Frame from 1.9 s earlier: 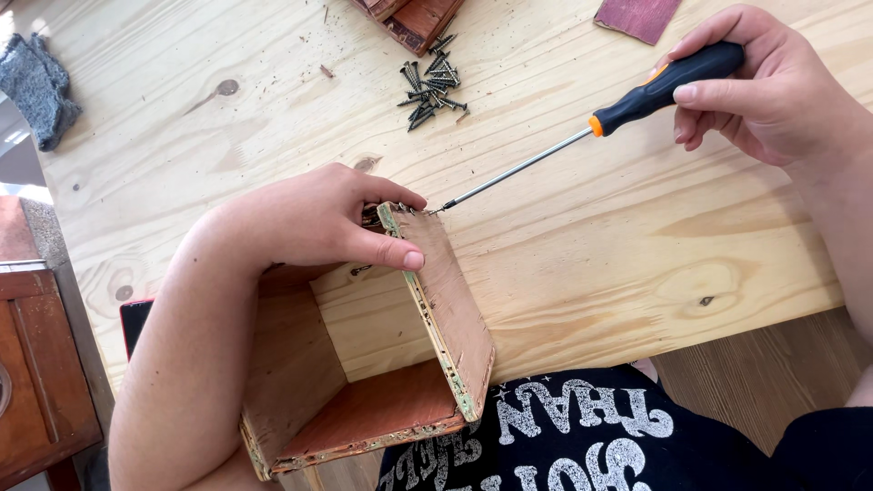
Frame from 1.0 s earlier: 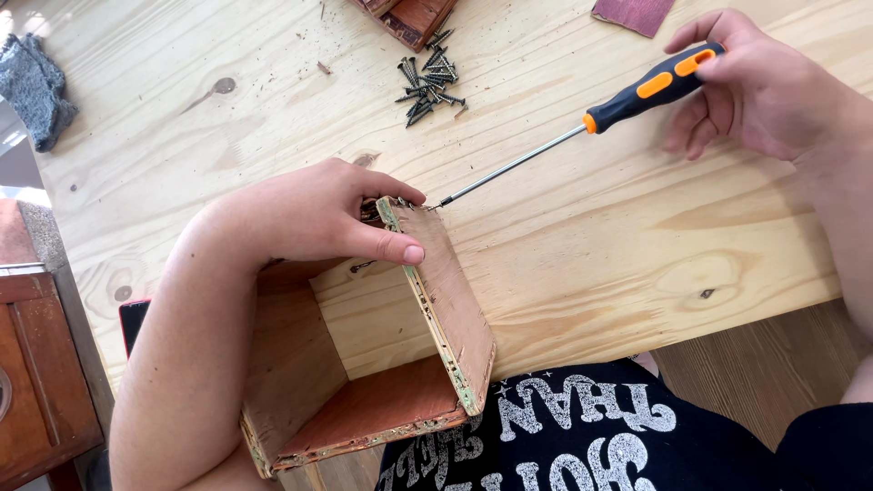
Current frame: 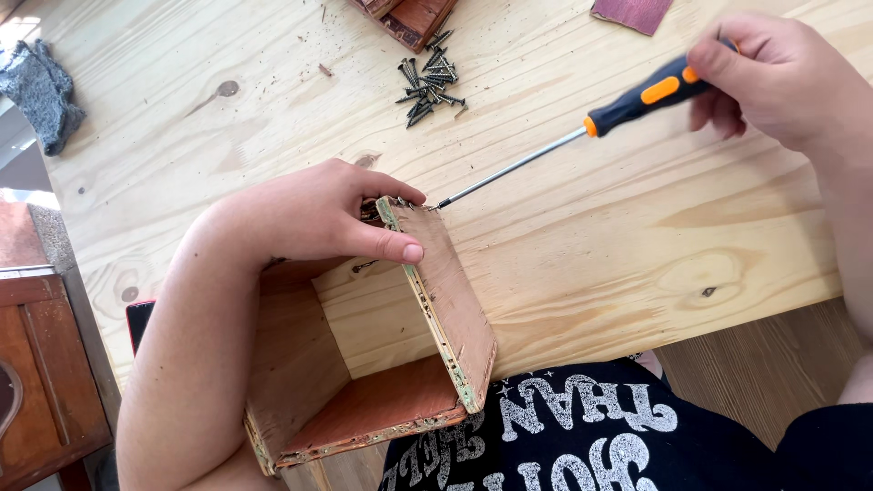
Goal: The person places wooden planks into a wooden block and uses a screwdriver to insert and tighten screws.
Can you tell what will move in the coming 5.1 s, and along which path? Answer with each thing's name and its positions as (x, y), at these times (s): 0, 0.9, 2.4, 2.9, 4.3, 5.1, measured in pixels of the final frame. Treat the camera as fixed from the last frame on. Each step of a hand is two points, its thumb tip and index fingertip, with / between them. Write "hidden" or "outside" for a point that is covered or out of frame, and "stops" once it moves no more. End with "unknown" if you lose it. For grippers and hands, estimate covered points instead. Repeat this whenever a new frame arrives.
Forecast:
right hand: (689, 52)/(684, 88) (700, 68)/(686, 70) (685, 42)/(689, 86) (691, 67)/(686, 60) (693, 52)/(692, 89) (696, 79)/(690, 52)

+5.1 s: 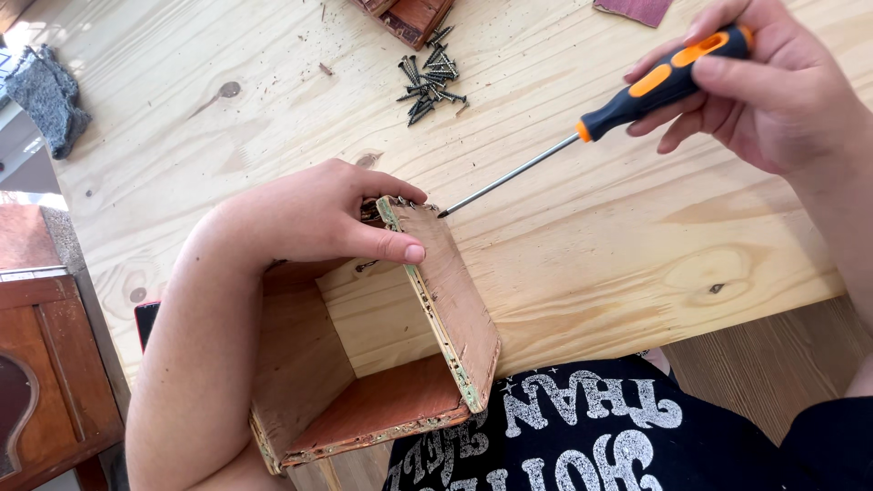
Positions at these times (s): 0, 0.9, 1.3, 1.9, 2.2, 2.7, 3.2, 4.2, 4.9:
right hand: (699, 68)/(693, 41) (704, 66)/(702, 34) (685, 66)/(686, 48) (680, 75)/(659, 64) (652, 138)/(653, 84) (678, 127)/(676, 86) (694, 75)/(695, 43) (682, 57)/(692, 110) (675, 82)/(676, 71)

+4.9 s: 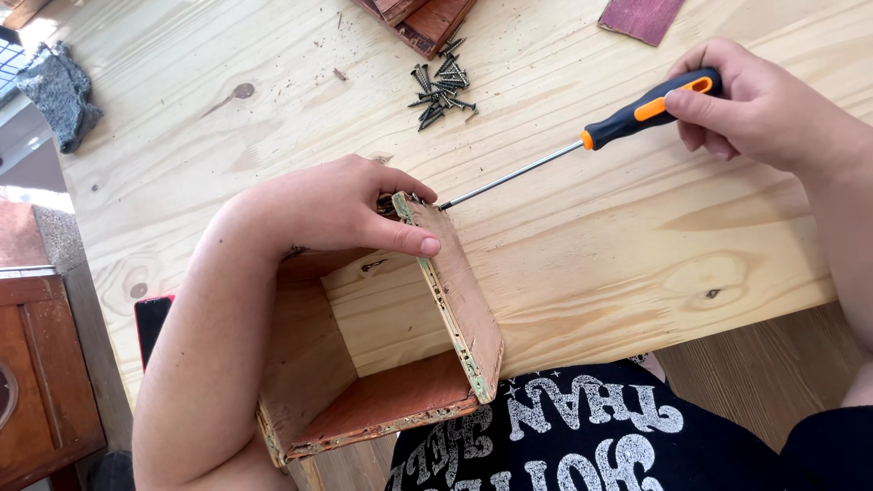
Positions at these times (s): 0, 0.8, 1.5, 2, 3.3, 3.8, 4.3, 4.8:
black and orange screwdriver: (593, 136) (568, 127) (589, 140) stops
dark metal screw: hidden hidden hidden (463, 98) (444, 220) stops
left hand: (438, 250)/(434, 206) (393, 235)/(380, 192) (402, 223)/(390, 202) (405, 212)/(394, 198) (419, 218)/(403, 204) (410, 230)/(406, 183) (392, 199)/(420, 154) (393, 174)/(411, 145)
right hand: (671, 97)/(672, 88) (668, 120)/(652, 74) (458, 101)/(466, 84) (470, 94)/(480, 78) (453, 221)/(456, 207) (571, 305)/(552, 280) (628, 336)/(637, 340) (582, 326)/(586, 303)

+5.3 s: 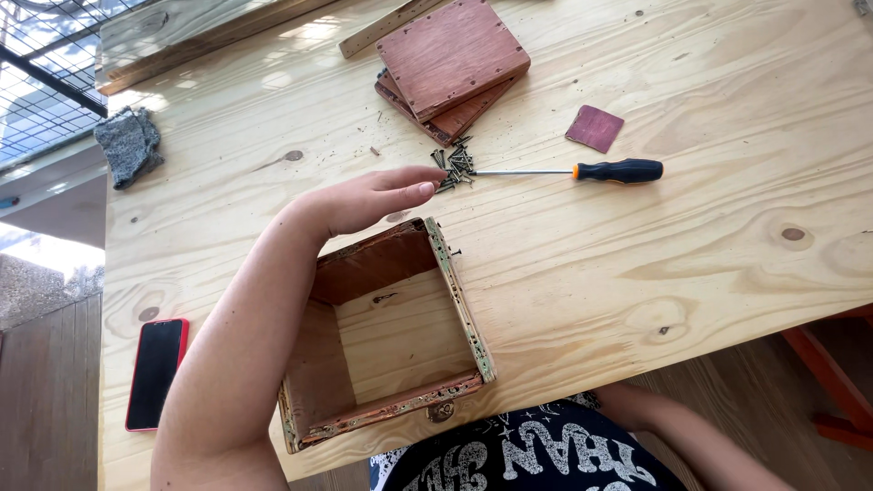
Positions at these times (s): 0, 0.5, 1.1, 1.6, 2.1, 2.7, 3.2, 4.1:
black and orange screwdriver: (578, 172) (578, 172) (573, 171) (584, 146) (593, 152) (573, 164) (580, 197) (570, 199)
dark metal screw: hidden hidden hidden hidden (470, 178) (468, 179) (465, 245) (458, 212)
left hand: (437, 189)/(446, 178) (429, 189)/(443, 172) (423, 191)/(439, 179) (438, 221)/(448, 208) (441, 242)/(439, 227) (439, 242)/(437, 231) (440, 243)/(437, 239) (443, 242)/(435, 241)
right hand: (576, 418)/(557, 402) (634, 294)/(606, 273) (603, 185)/(597, 139) (631, 158)/(626, 142) (639, 147)/(641, 144) (614, 159)/(617, 157) (611, 185)/(614, 187) (601, 192)/(598, 186)

